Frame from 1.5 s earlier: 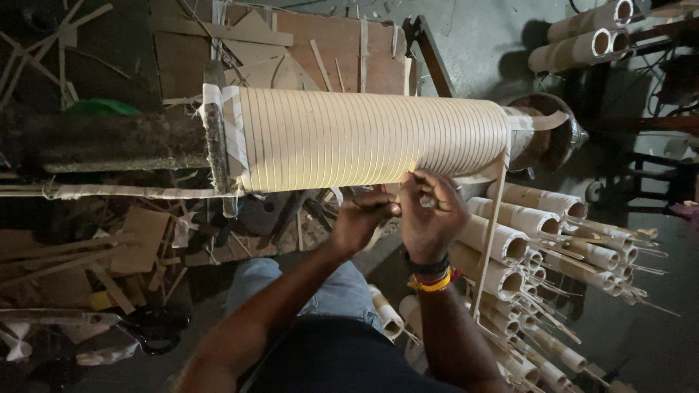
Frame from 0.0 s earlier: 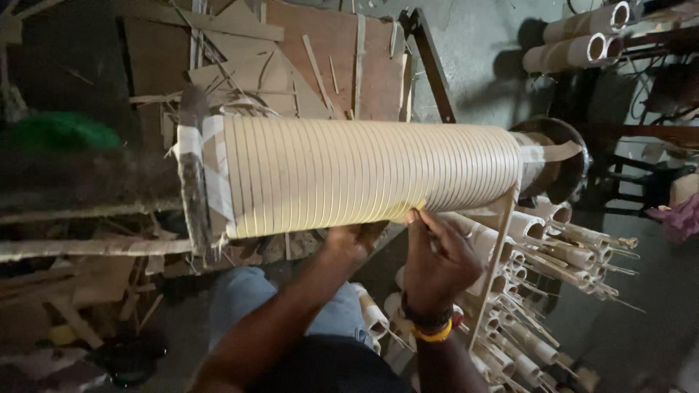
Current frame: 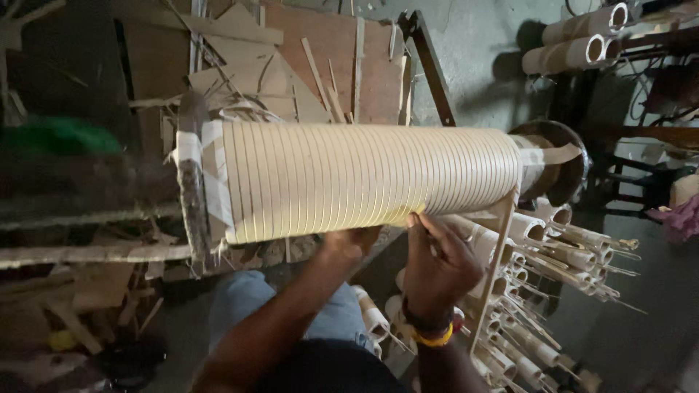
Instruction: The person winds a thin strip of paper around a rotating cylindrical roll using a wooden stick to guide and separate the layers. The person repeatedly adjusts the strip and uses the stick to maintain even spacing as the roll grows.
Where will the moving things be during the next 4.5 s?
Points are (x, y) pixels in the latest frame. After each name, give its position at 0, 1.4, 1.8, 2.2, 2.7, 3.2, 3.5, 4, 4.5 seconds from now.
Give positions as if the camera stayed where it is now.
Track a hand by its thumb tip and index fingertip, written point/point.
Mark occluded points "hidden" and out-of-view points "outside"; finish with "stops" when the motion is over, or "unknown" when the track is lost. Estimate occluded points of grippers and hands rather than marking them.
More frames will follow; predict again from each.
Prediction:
bundle of thin tan paper strips: hidden (379, 73) (319, 202) (272, 303) outside outside outside outside outside
left hand: (356, 183)/(370, 185) (383, 73)/(391, 79) (282, 169)/(281, 168) (320, 304)/(324, 290) outside outside outside outside outside
right hand: (415, 218)/(424, 210) (428, 225)/(432, 221) (376, 270)/(378, 272) (356, 315)/(351, 298) outside/(367, 388) (335, 390)/(330, 379) outside outside outside

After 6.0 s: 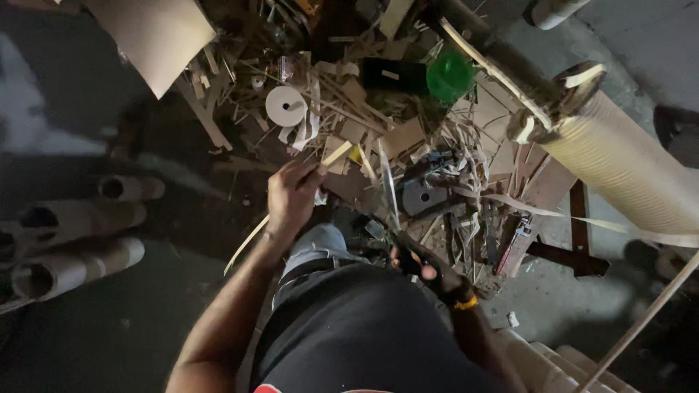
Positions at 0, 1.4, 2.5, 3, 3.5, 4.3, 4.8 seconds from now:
bundle of thin tan paper strips: (282, 202) (350, 301) (300, 248) (271, 215) (272, 142) (297, 58) (325, 132)
large black-handled scissors: (392, 216) (425, 267) (376, 221) (347, 153) (333, 150) stops
left hand: (322, 171)/(318, 163) (423, 289)/(435, 281) (356, 228)/(363, 221) (296, 185)/(300, 167) (347, 174)/(349, 144) (298, 103)/(306, 103) (306, 163)/(312, 161)
right hand: (430, 270)/(397, 243) (424, 333)/(419, 307) (387, 261)/(384, 266) (340, 183)/(356, 173) (384, 175)/(378, 170) (381, 152)/(394, 143) (435, 83)/(454, 82)

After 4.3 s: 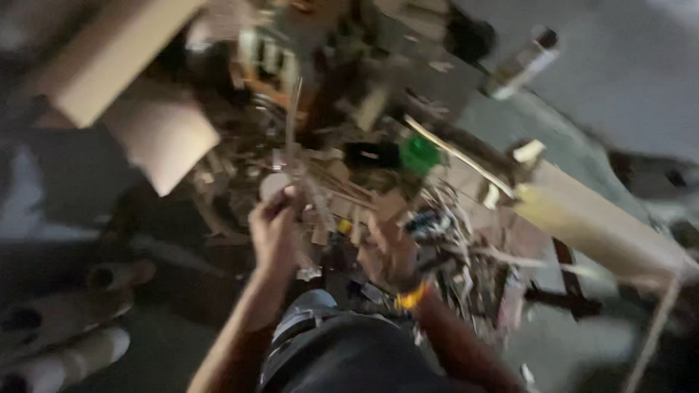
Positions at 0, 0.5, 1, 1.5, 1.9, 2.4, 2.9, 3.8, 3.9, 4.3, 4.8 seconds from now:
bundle of thin tan paper strips: (292, 158) (318, 213) (382, 223) (463, 300) (510, 364) (535, 354) (579, 338) outside outside outside outside
left hand: (294, 195)/(300, 193) (302, 242)/(307, 240) (356, 245)/(362, 248) (422, 308)/(426, 301) (455, 361)/(467, 351) (474, 353)/(492, 346) (539, 338)/(538, 334) (669, 332)/(680, 328) (673, 335)/(680, 327) (671, 332)/(661, 325) outside
right hand: (370, 225)/(381, 216) (410, 161)/(425, 158) (438, 208)/(432, 205) (532, 297)/(533, 289) (609, 380)/(608, 370) (630, 379)/(628, 369) (673, 360)/(667, 353) outside outside outside outside

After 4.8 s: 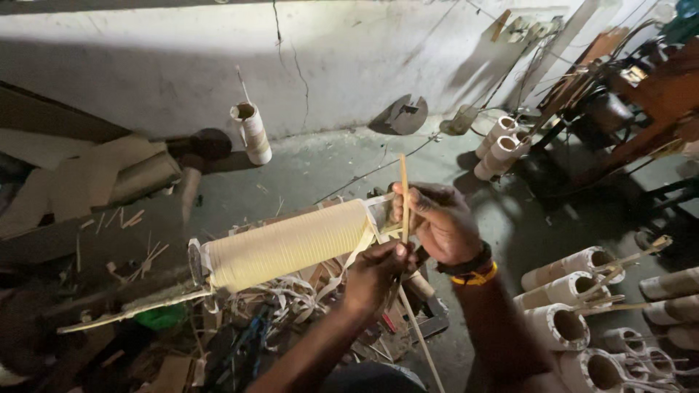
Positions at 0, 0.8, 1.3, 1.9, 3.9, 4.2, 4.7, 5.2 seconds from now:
bundle of thin tan paper strips: (404, 229) (437, 276) (394, 297) (392, 291) (380, 276) (379, 276) (386, 293) (393, 293)
white cloth tape: (358, 249) (349, 261) (349, 268) (348, 275) (405, 242) (403, 260) (446, 295) (363, 269)
left hand: (402, 248)/(413, 255) (366, 270)/(345, 262) (354, 272)/(348, 265) (347, 287)/(348, 294) (482, 263)/(477, 258) (481, 262)/(477, 265) (534, 330)/(532, 323) (361, 278)/(369, 259)
right hand: (418, 197)/(400, 189) (426, 239)/(422, 236) (385, 258)/(381, 257) (383, 255)/(381, 253) (377, 257)/(376, 254) (373, 257)/(378, 251) (375, 262)/(370, 258) (379, 256)/(370, 253)

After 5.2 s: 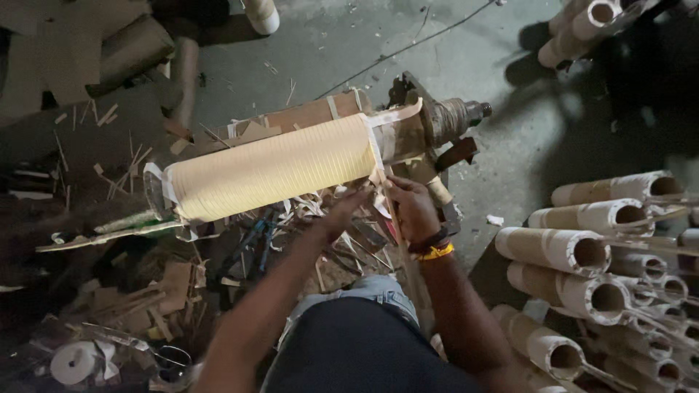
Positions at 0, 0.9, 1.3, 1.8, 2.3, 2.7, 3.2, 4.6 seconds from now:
bundle of thin tan paper strips: (398, 229) (401, 234) (401, 236) (401, 242) (401, 237) (400, 237) (402, 246) (393, 246)
white cloth tape: (371, 186) (356, 208) (354, 186) (369, 189) (351, 202) (360, 212) (390, 215) (366, 250)
left hand: (365, 202)/(377, 181) (351, 264)/(351, 239) (347, 259)/(333, 226) (364, 197)/(370, 184) (334, 234)/(329, 236) (346, 250)/(341, 258) (401, 260)/(389, 268) (372, 210)/(365, 222)
right hand: (387, 183)/(377, 179) (391, 182)/(382, 179) (391, 182)/(381, 179) (391, 184)/(382, 182) (391, 185)/(382, 181) (391, 186)/(386, 181) (387, 193)/(382, 190) (388, 247)/(376, 255)

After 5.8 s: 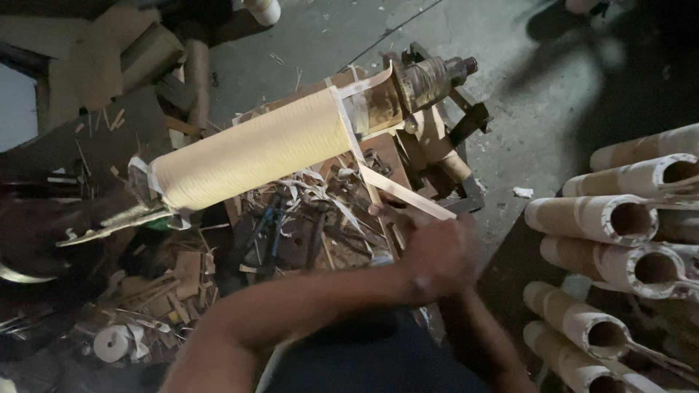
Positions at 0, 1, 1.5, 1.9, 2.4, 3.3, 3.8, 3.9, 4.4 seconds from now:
bundle of thin tan paper strips: (384, 224) (401, 238) (406, 247) (417, 237) (415, 237) (398, 258) (412, 263) (412, 263) (402, 245)
white cloth tape: (406, 194) (376, 251) (361, 211) (371, 216) (389, 228) (379, 257) (387, 233) (385, 236) (393, 224)
left hand: (466, 253)/(461, 235) (371, 202)/(367, 208) (354, 234)/(348, 242) (375, 241)/(373, 247) (425, 288)/(416, 276) (385, 184)/(382, 186) (390, 238)/(391, 243) (386, 241)/(387, 246) (414, 237)/(421, 226)
right hand: (387, 196)/(383, 200) (382, 256)/(366, 264) (409, 239)/(400, 231) (423, 221)/(407, 218) (404, 223)/(396, 213) (429, 331)/(399, 317) (400, 385)/(402, 351) (421, 378)/(430, 346) (386, 219)/(385, 221)

